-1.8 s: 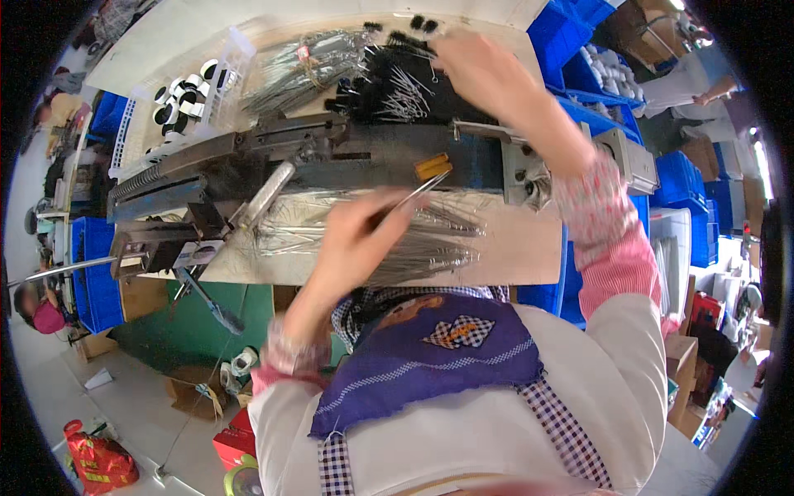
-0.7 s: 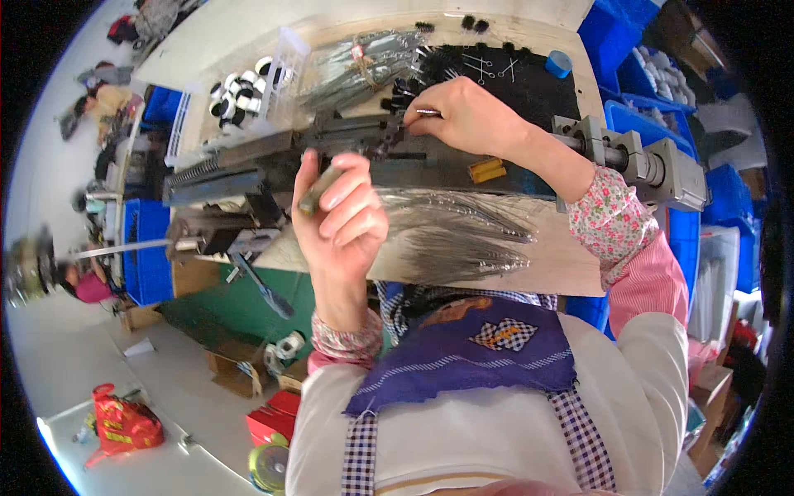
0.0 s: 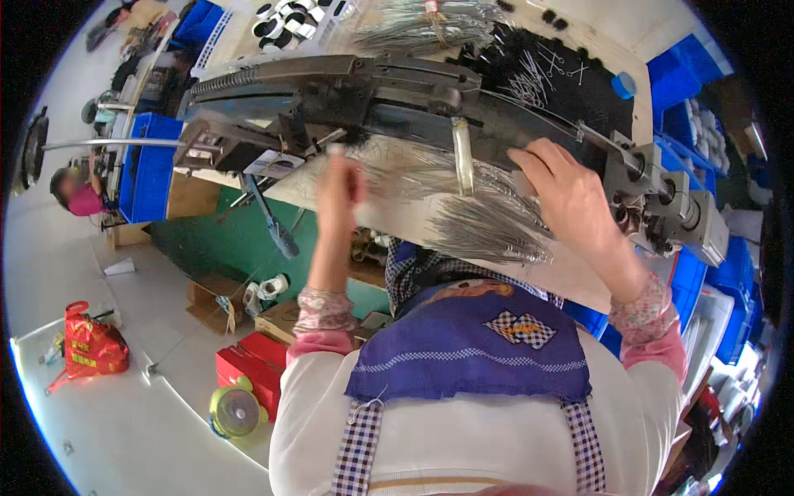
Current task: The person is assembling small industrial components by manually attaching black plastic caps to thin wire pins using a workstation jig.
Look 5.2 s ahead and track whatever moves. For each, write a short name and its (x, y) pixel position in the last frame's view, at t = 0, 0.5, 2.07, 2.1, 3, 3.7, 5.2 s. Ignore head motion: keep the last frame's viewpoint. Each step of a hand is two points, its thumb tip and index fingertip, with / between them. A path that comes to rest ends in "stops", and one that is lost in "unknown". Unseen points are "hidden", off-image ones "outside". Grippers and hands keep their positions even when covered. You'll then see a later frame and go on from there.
yellow bristle holder: (561, 186) (570, 207) (513, 101) (513, 101) (508, 98) (508, 97) (561, 151)
flat gray metal plate: (524, 184) (593, 204) (536, 92) (532, 98) (536, 70) (543, 73) (654, 231)
blue-handled lever: (282, 238) (282, 238) (282, 238) (282, 238) (282, 238) (282, 238) (228, 239)
left hand: (334, 150)/(360, 169) (387, 139)/(408, 146) (457, 93)/(521, 96) (457, 94)/(520, 97) (442, 88)/(510, 94) (451, 91)/(514, 98) (239, 237)/(200, 239)
right hand: (536, 163)/(523, 140) (579, 197)/(591, 193) (552, 106)/(536, 90) (557, 106)/(543, 91) (555, 75)/(549, 61) (561, 93)/(558, 72) (624, 209)/(629, 202)

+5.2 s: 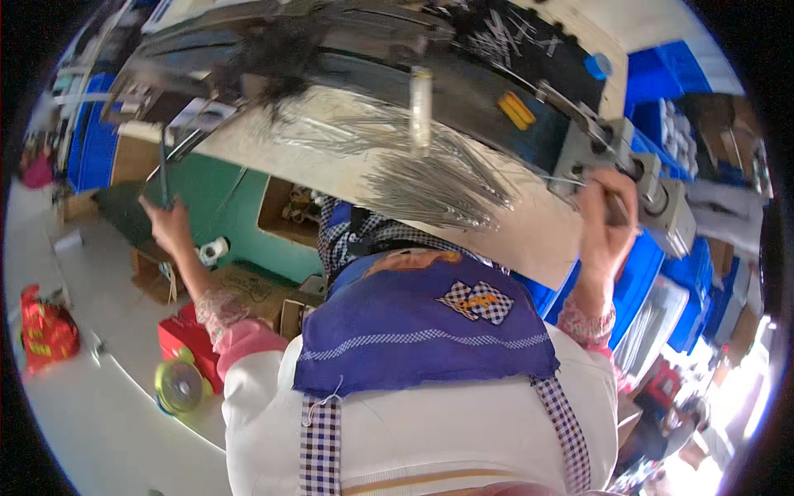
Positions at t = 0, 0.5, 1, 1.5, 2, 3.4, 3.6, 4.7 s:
yellow bristle holder: (516, 110) (516, 110) (516, 110) (516, 110) (516, 110) (515, 109) (522, 176) (483, 54)
flat gray metal plate: (615, 208) (599, 141) (558, 103) (523, 78) (496, 61) hidden hidden (513, 24)
silver clamp handle: (421, 109) (421, 109) (424, 65) (419, 99) stops
blue-handled lever: (165, 198) (212, 196) stops
wire brush stem: (494, 64) (494, 64) (502, 72) (533, 2) hidden hidden hidden hidden
wire brush stem: (558, 180) (504, 133) (405, 43) (527, 110) (454, 54) (496, 66) stops
left hand: (176, 196)/(138, 199) (473, 188)/(481, 198) (438, 92)/(453, 119) (505, 122)/(503, 124) (426, 60)/(446, 44) (256, 91)/(277, 95) (275, 95)/(294, 100) (461, 46)/(481, 72)
right hand: (584, 181)/(589, 175) (533, 112)/(521, 94) (527, 110)/(521, 81) (544, 15)/(548, 5) (475, 63)/(474, 50) (534, 110)/(536, 100) (528, 157)/(544, 159) (501, 44)/(484, 35)

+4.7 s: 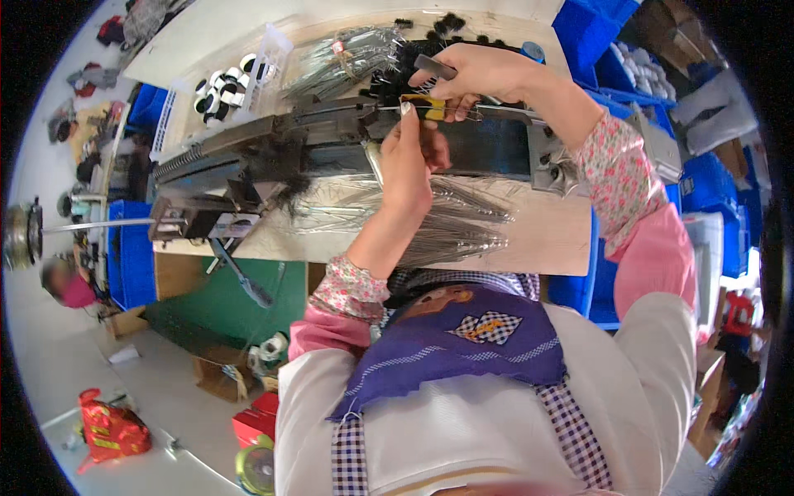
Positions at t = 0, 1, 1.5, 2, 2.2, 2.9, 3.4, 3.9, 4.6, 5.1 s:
yellow bristle holder: (424, 107) (409, 111) (406, 107) (406, 119) (441, 128) (468, 144) stops
flat gray metal plate: (435, 68) (415, 105) (418, 67) (485, 176) (501, 209) (607, 178) (497, 133) hidden hidden (412, 102)
silver clamp handle: (375, 161) (375, 161) (375, 161) (375, 161) (375, 161) (375, 161) (375, 161) (379, 141) (304, 171) (304, 171)
blue-handled lever: (254, 293) (254, 293) (254, 293) (254, 293) (254, 293) (211, 304) (254, 294) stops
wire brush stem: hidden hidden hidden hidden hidden (545, 200) (447, 172) (362, 121) (465, 131) (382, 110)
left hand: (405, 109)/(431, 122) (361, 118)/(416, 103) (350, 117)/(410, 110) (375, 112)/(411, 107) (422, 131)/(439, 126) (224, 300)/(188, 305) (430, 221)/(431, 199) (396, 159)/(421, 171) (466, 133)/(465, 140) (350, 170)/(375, 178)
right hand: (433, 92)/(420, 89) (433, 101)/(425, 99) (435, 83)/(429, 69) (444, 134)/(444, 117) (509, 212)/(498, 191) (578, 172)/(580, 162) (463, 142)/(455, 135) (477, 127)/(462, 110) (477, 116)/(475, 101) (401, 111)/(397, 98)

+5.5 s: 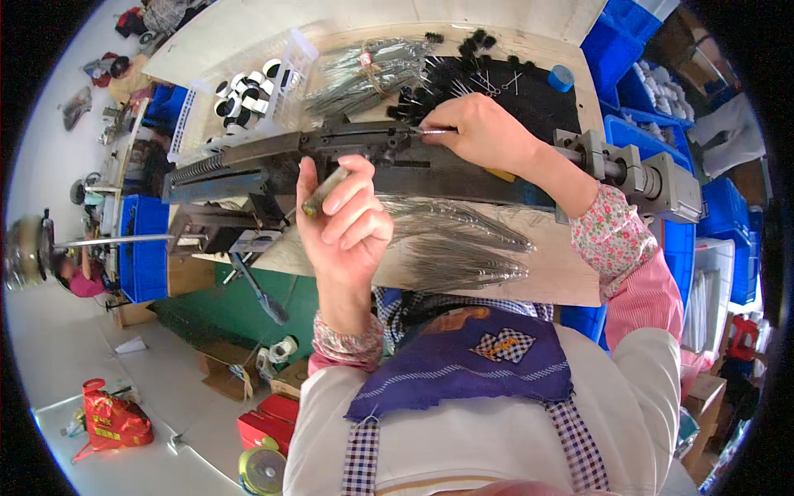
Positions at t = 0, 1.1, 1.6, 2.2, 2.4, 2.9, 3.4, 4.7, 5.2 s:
yellow bristle holder: (500, 174) (507, 158) (515, 162) (452, 127) (464, 133) (437, 136) (437, 137) (441, 136) (426, 135)
flat gray metal plate: (439, 129) hidden hidden (469, 86) (467, 91) (445, 128) (440, 129) (444, 118) (501, 205)
silver clamp handle: (326, 190) (405, 199) stops
wire brush stem: (419, 131) (467, 140) stops
left hand: (312, 160)/(348, 163) (387, 188)/(403, 201) (444, 138)/(460, 154) (438, 134)/(459, 147) (434, 128)/(478, 126) (385, 141)/(455, 128) (385, 139)/(450, 127) (381, 137)/(449, 127) (388, 128)/(441, 133)
right hand: (428, 139)/(428, 127) (506, 159)/(516, 153) (525, 162)/(521, 150) (464, 116)/(449, 109) (464, 118)/(450, 112) (472, 144)/(451, 125) (470, 128)/(459, 122) (468, 119)/(459, 103) (463, 154)/(448, 123)

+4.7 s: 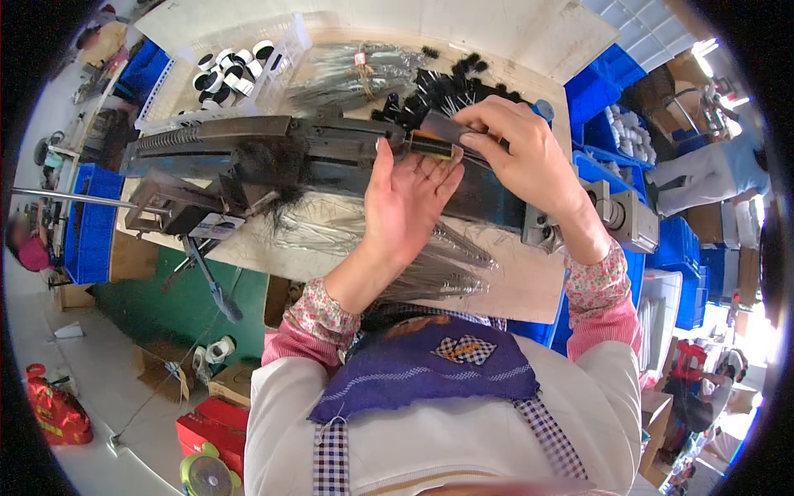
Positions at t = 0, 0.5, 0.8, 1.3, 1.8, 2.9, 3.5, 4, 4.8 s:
yellow bristle holder: (432, 146) (416, 142) (445, 154) (482, 182) stops
flat gray metal plate: (447, 129) (477, 220) (488, 262) (507, 264) (609, 247) hidden (455, 151) (426, 138) hidden
silver clamp handle: (405, 199) (405, 199) (405, 199) (405, 199) (405, 199) (405, 199) (405, 199) (350, 177) (392, 201)
blue-handled lever: (225, 304) (225, 304) (225, 304) (225, 304) (198, 254) (229, 300) stops
wire brush stem: (471, 156) (471, 156) (471, 156) (471, 156) (471, 156) (479, 121) hidden hidden hidden
wire brush stem: hidden hidden hidden (486, 248) (538, 241) (342, 231) (443, 154) (415, 137) (453, 155)
left hand: (378, 135)/(445, 139) (387, 127)/(436, 143) (439, 163)/(455, 165) (286, 251)/(262, 221) (242, 268)/(209, 256) (317, 244)/(338, 256) (410, 154)/(414, 150) (319, 140)/(376, 156) (285, 201)/(301, 214)
right hand: (469, 135)/(464, 118) (453, 167)/(444, 135) (492, 263)/(486, 245) (494, 261)/(501, 252) (581, 231)/(583, 227) (496, 145)/(491, 130) (448, 157)/(449, 146) (413, 145)/(416, 135) (481, 222)/(464, 196)

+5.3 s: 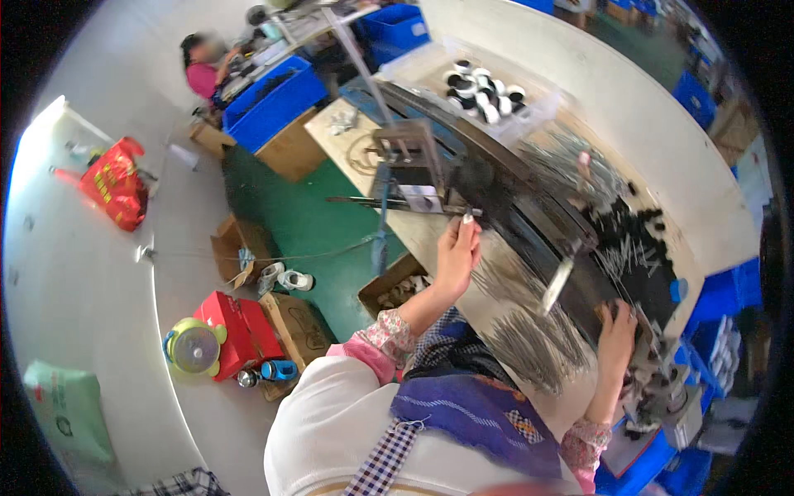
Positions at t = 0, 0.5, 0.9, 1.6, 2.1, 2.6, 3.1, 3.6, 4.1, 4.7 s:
yellow bristle holder: (607, 310) (586, 301) (594, 285) (609, 253) (596, 254) (595, 261) (597, 257) (596, 255) (592, 248) (616, 307)
flat gray metal plate: hidden hidden hidden hidden (621, 241) (605, 251) (604, 260) (634, 246) (600, 319) (563, 374)
left hand: (467, 217)/(476, 231) (608, 277)/(603, 294) (612, 274)/(607, 290) (601, 260)/(601, 277) (591, 242)/(610, 270) (563, 227)/(606, 256) (567, 228)/(600, 263) (560, 224)/(602, 261) (574, 220)/(597, 246) (574, 321)/(593, 318)
right hand: (603, 311)/(617, 300) (580, 310)/(600, 298) (593, 310)/(604, 307) (617, 262)/(615, 245) (608, 251)/(600, 242) (618, 272)/(617, 253) (619, 278)/(617, 265) (640, 269)/(641, 256) (606, 285)/(612, 248) (563, 378)/(570, 367)

